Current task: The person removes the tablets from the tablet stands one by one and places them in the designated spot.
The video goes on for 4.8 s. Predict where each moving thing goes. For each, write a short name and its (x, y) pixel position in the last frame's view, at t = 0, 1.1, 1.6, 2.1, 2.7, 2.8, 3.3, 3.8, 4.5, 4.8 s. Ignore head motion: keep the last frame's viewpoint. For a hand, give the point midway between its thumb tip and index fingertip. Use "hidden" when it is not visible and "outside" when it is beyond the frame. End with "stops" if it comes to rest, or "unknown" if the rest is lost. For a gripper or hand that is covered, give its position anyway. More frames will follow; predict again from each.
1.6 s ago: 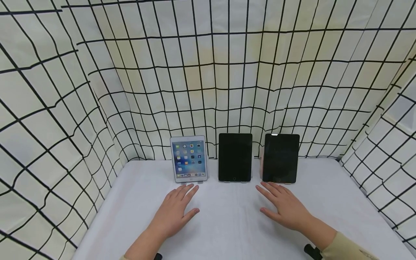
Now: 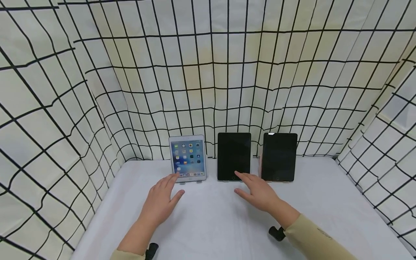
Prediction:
left hand: (174, 181) (169, 172) (168, 166) (165, 162) (166, 158) unknown
right hand: (227, 181) (211, 172) (207, 166) (203, 162) (197, 157) stops

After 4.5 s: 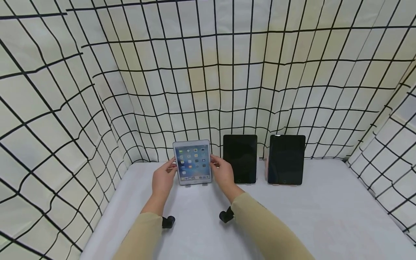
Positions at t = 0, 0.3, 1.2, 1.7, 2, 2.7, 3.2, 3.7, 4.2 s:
white tablet with lit screen: (193, 162) (194, 162) (198, 165) (200, 169) (201, 173) (203, 177) (202, 183) (201, 190) (197, 196)
left hand: (168, 162) (168, 161) (171, 163) (173, 166) (174, 169) (176, 172) (175, 176) (172, 183) (169, 189)
right hand: (202, 158) (203, 159) (208, 158) (211, 161) (211, 164) (213, 167) (213, 172) (211, 179) (207, 185)

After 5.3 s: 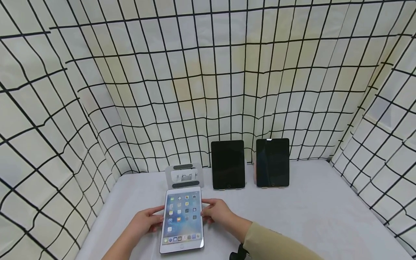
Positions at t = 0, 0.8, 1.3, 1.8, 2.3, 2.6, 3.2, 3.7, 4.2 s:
right hand: (194, 206) (192, 214) (192, 213) (192, 214) (191, 217) (191, 218) (191, 217) (192, 216) (198, 210)

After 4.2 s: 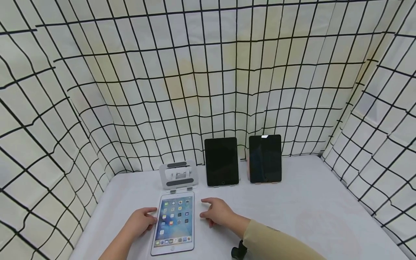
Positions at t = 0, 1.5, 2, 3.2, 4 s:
left hand: (149, 214) (182, 193) (188, 187) (195, 175) (199, 163)
right hand: (193, 208) (223, 188) (241, 183) (237, 170) (231, 161)

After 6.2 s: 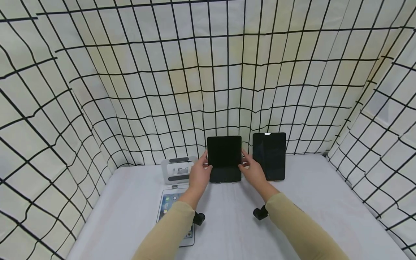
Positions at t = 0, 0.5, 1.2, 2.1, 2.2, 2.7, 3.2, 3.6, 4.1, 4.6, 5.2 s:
black tablet with home button: (224, 159) (225, 159) (225, 159) (230, 161) (230, 161) (230, 164) (231, 169) (231, 176) (231, 186) (231, 193) (230, 203)
left hand: (201, 157) (200, 156) (201, 156) (205, 158) (205, 159) (205, 161) (205, 166) (205, 172) (205, 181) (203, 189) (203, 198)
right hand: (232, 156) (234, 155) (234, 155) (239, 156) (239, 156) (240, 158) (240, 162) (240, 168) (240, 177) (239, 183) (238, 193)

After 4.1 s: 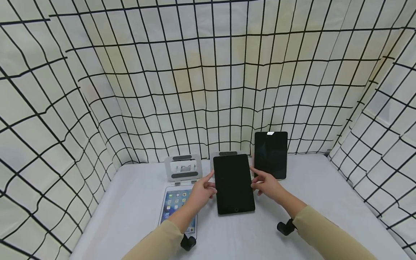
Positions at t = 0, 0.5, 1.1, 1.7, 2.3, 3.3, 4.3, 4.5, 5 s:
black tablet with home button: (233, 183) (232, 191) (232, 201) (233, 209) stops
left hand: (207, 179) (206, 186) (205, 195) (205, 203) (206, 201) (207, 203) (208, 202) (207, 202) (207, 199)
right hand: (242, 175) (241, 181) (240, 190) (240, 199) (241, 199) (241, 198) (240, 199) (240, 199) (243, 197)

